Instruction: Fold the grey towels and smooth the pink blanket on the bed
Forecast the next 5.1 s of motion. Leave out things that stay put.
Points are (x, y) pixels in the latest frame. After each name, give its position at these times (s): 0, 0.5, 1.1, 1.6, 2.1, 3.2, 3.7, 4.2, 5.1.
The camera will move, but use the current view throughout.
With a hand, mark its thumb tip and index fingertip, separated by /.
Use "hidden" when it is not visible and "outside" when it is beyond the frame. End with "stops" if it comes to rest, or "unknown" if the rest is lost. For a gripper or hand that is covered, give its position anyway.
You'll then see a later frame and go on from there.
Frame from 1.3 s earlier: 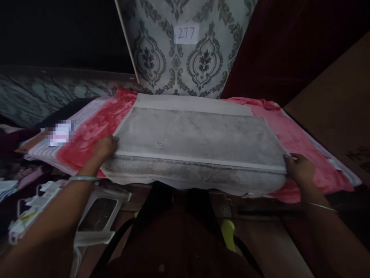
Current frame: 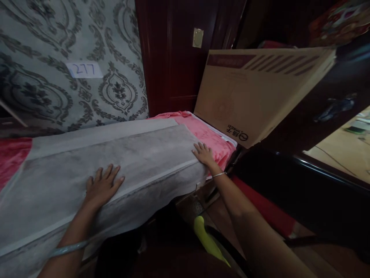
grey towel with pale trim: (113, 164) (136, 165) (134, 165) (135, 168) (132, 169) (142, 170) (138, 165) (132, 167) (129, 172)
left hand: (121, 177)/(117, 167) (106, 188)/(99, 178) (68, 190)/(59, 181) (104, 165)/(101, 157) (65, 165)/(56, 160) unknown

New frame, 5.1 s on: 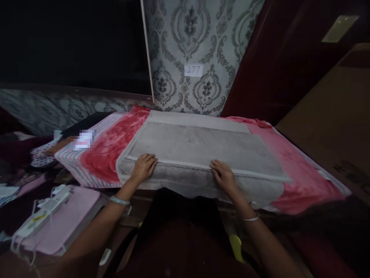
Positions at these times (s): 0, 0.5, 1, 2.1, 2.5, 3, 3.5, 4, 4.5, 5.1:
grey towel with pale trim: (199, 148) (200, 147) (199, 147) (207, 146) (216, 146) (216, 146) (220, 147) stops
left hand: (155, 162)/(158, 160) (129, 162)/(133, 157) (128, 157)/(125, 163) (161, 125)/(161, 126) (209, 161)/(210, 159) (202, 160)/(205, 160) (210, 162)/(212, 162) (215, 165)/(218, 165) (198, 158)/(195, 148) (195, 159)/(194, 152)
right hand: (213, 169)/(208, 166) (205, 172)/(203, 164) (205, 172)/(202, 164) (213, 155)/(211, 151) (218, 147)/(217, 144) (207, 136)/(208, 131) (213, 138)/(209, 131) (213, 138)/(212, 131) (209, 141)/(210, 134) (200, 149)/(201, 141)

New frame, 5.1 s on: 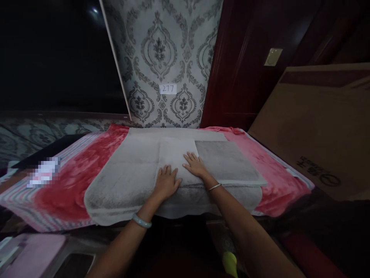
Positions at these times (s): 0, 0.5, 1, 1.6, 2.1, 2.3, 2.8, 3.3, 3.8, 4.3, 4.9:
grey towel with pale trim: (203, 161) (203, 162) (201, 163) (180, 160) (177, 163) stops
left hand: (178, 178)/(177, 169) (164, 172)/(159, 164) (165, 175)/(164, 165) (132, 164)/(132, 156) (142, 166)/(139, 156) (150, 171)/(146, 161) (150, 171)/(146, 161) (151, 171)/(147, 160) (149, 169)/(144, 160) (148, 169)/(143, 160) (150, 149)/(146, 144)
right hand: (183, 165)/(184, 156) (173, 153)/(175, 149) (165, 154)/(166, 147) (141, 138)/(143, 133) (149, 152)/(151, 144) (154, 152)/(158, 146) (160, 150)/(165, 146) (167, 151)/(169, 145) (169, 154)/(167, 148) stops

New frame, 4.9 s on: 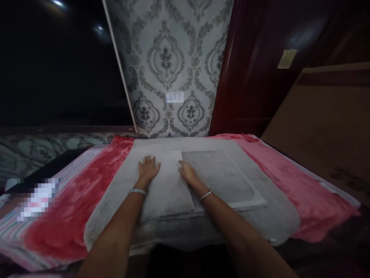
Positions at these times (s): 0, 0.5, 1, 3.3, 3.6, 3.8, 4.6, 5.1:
grey towel with pale trim: (192, 179) (191, 179) (189, 180) (172, 180) stops
left hand: (158, 163)/(154, 157) (160, 162)/(157, 156) (184, 161)/(182, 154) (162, 174)/(162, 172) unknown
right hand: (179, 169)/(178, 161) (180, 180)/(181, 168) (181, 191)/(180, 188) (188, 173)/(183, 167) (200, 177)/(197, 172) (200, 177)/(197, 173) (196, 182)/(194, 174) (197, 176)/(193, 172)

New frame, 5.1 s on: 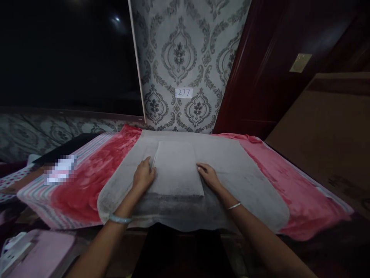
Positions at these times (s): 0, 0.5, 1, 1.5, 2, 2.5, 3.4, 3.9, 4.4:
grey towel with pale trim: (176, 168) (179, 172) (178, 176) (177, 176) (176, 177) (177, 173) (177, 167) stops
left hand: (155, 168)/(153, 158) (172, 181)/(168, 168) (171, 182)/(169, 169) (169, 184)/(171, 170) (171, 185)/(170, 170) (172, 183)/(170, 170) (171, 179)/(169, 169) (163, 198)/(163, 180) (166, 198)/(164, 180)
right hand: (197, 167)/(194, 163) (166, 154)/(162, 147) (165, 150)/(164, 145) (161, 143)/(161, 145) (161, 146)/(161, 147) (166, 157)/(164, 150) (189, 183)/(185, 175) (192, 183)/(191, 175) (198, 183)/(197, 172)

